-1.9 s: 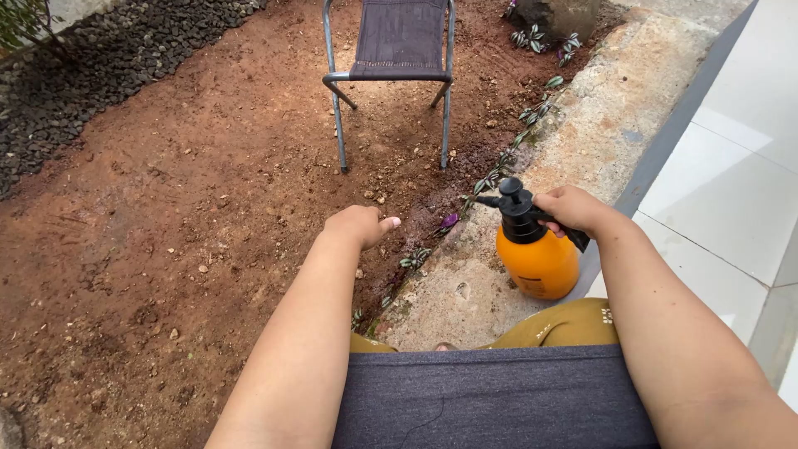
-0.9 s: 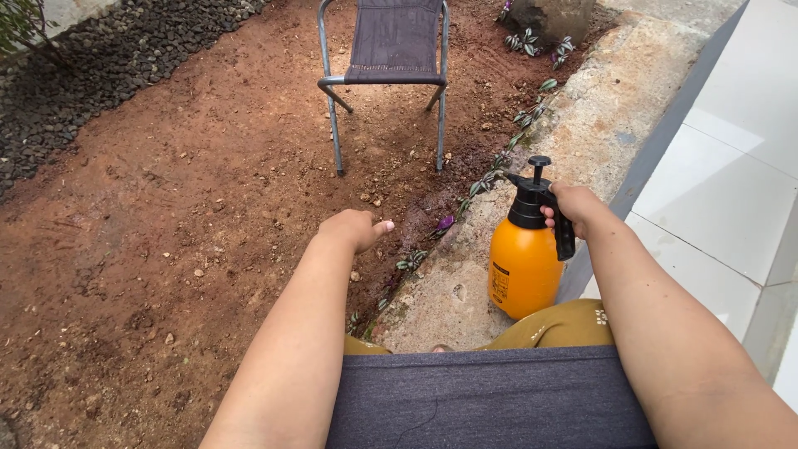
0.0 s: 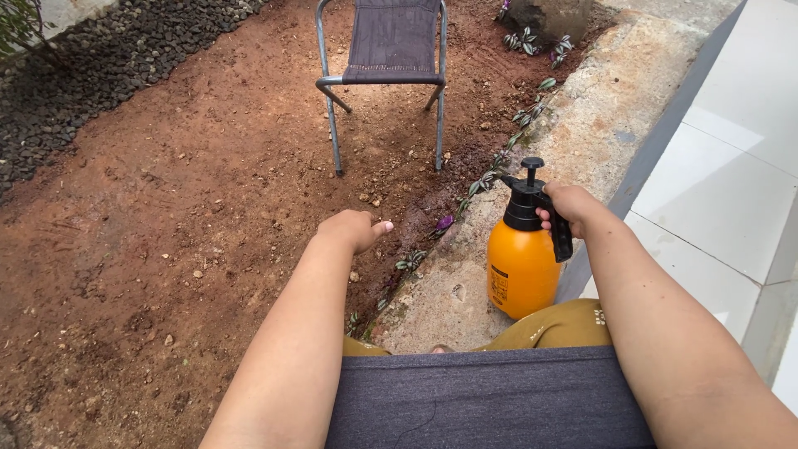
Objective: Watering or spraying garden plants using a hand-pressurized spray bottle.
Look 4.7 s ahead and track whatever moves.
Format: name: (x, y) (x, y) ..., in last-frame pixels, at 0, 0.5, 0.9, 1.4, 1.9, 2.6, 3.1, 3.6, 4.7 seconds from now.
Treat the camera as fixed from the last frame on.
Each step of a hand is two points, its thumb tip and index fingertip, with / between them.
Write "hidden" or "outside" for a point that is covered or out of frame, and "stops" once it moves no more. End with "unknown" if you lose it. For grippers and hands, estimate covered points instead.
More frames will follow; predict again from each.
right hand: (546, 188)/(540, 205) (545, 186)/(538, 199) (546, 184)/(538, 194) (549, 184)/(542, 189) stops

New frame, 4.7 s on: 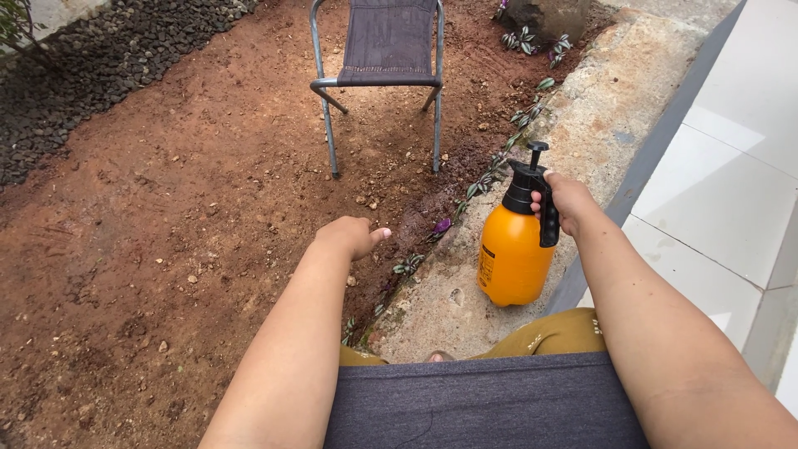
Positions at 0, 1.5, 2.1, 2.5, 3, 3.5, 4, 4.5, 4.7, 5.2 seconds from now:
orange pump spray bottle: (517, 238) (516, 241) (496, 208) (445, 260) (432, 237) (475, 195) outside hidden hidden outside
left hand: (390, 232)/(366, 233) (387, 232)/(362, 236) (406, 211)/(388, 197) (449, 213)/(435, 175) (431, 172)/(420, 159) (469, 89)/(463, 67) outside unknown
right hand: (547, 172)/(538, 183) (547, 178)/(540, 189) (528, 170)/(521, 186) (450, 214)/(454, 227) (429, 217)/(437, 212) (463, 163)/(473, 168) outside/(608, 1) outside outside outside

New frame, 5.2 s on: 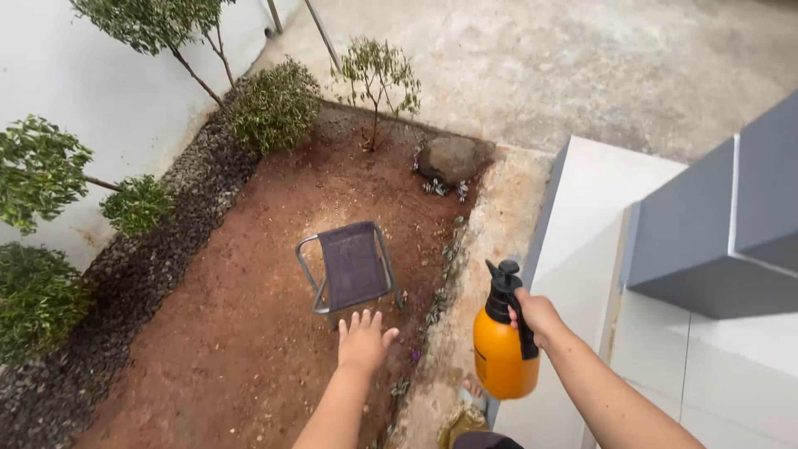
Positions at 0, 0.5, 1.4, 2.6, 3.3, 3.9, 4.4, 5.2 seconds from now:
orange pump spray bottle: (505, 342) (518, 321) (515, 246) (530, 169) (507, 171) (493, 156) (485, 124) (483, 103)
left hand: (394, 326)/(377, 307) (401, 311)/(383, 297) (393, 248)/(378, 240) (420, 199)/(403, 204) (392, 210)/(374, 215) (399, 190)/(382, 198) (406, 171)/(390, 182) (410, 162)/(393, 174)
right hand: (515, 291)/(511, 311) (517, 270)/(516, 287) (512, 193)/(512, 209) (506, 135)/(513, 145) (482, 136)/(489, 147) (465, 126)/(472, 136) (454, 100)/(461, 107) (452, 74)/(459, 83)

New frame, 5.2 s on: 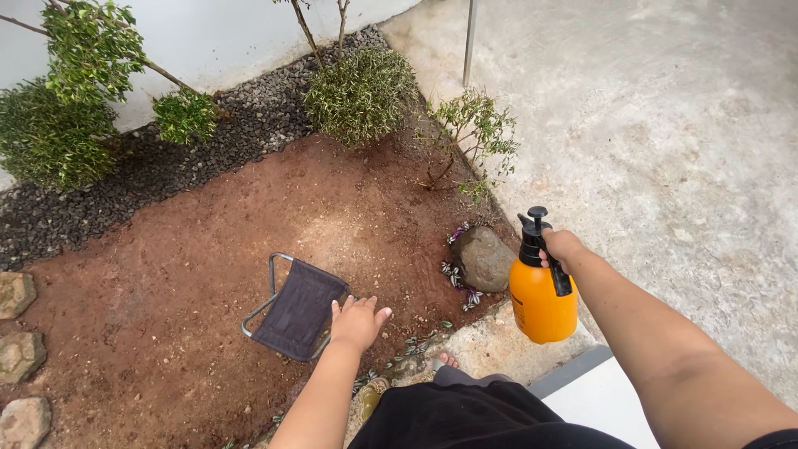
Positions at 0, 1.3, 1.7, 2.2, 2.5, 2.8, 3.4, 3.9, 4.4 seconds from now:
orange pump spray bottle: (541, 289) (541, 281) (535, 298) (537, 249) (521, 194) (503, 185) (494, 176) (472, 182) (448, 183)
left hand: (388, 310)/(372, 297) (395, 298)/(379, 285) (396, 286)/(382, 271) (401, 196)/(390, 185) (402, 130)/(393, 123) (411, 112)/(403, 108) (419, 95)/(413, 92) (408, 88)/(409, 84) (406, 108)/(411, 106)
right hand: (542, 229)/(540, 244) (540, 221)/(539, 239) (536, 237)/(535, 256) (537, 194)/(536, 215) (532, 147)/(528, 166) (514, 139)/(511, 157) (496, 141)/(494, 159) (477, 149)/(476, 170) (473, 158)/(462, 175)

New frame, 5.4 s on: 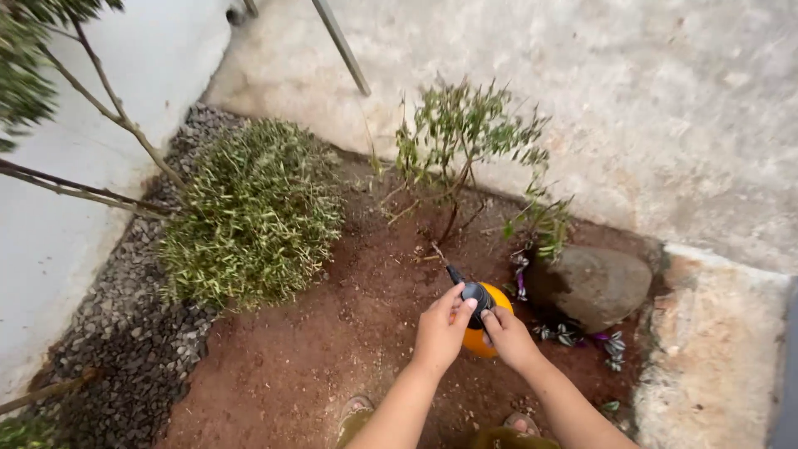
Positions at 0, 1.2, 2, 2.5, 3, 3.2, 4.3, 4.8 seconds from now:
orange pump spray bottle: (483, 317) (449, 334) (441, 354) (451, 349) stops
left hand: (472, 308)/(462, 290) (445, 299)/(438, 283) (434, 298)/(433, 288) (436, 302)/(437, 293) (412, 306)/(394, 281) (420, 314)/(394, 285) (412, 310)/(388, 282) (416, 311)/(387, 281)
right hand: (483, 313)/(484, 325) (455, 306)/(448, 316) (448, 315)/(441, 327) (459, 312)/(451, 325) (466, 309)/(459, 326) (465, 307)/(459, 324) (461, 308)/(457, 325) (458, 310)/(455, 328)

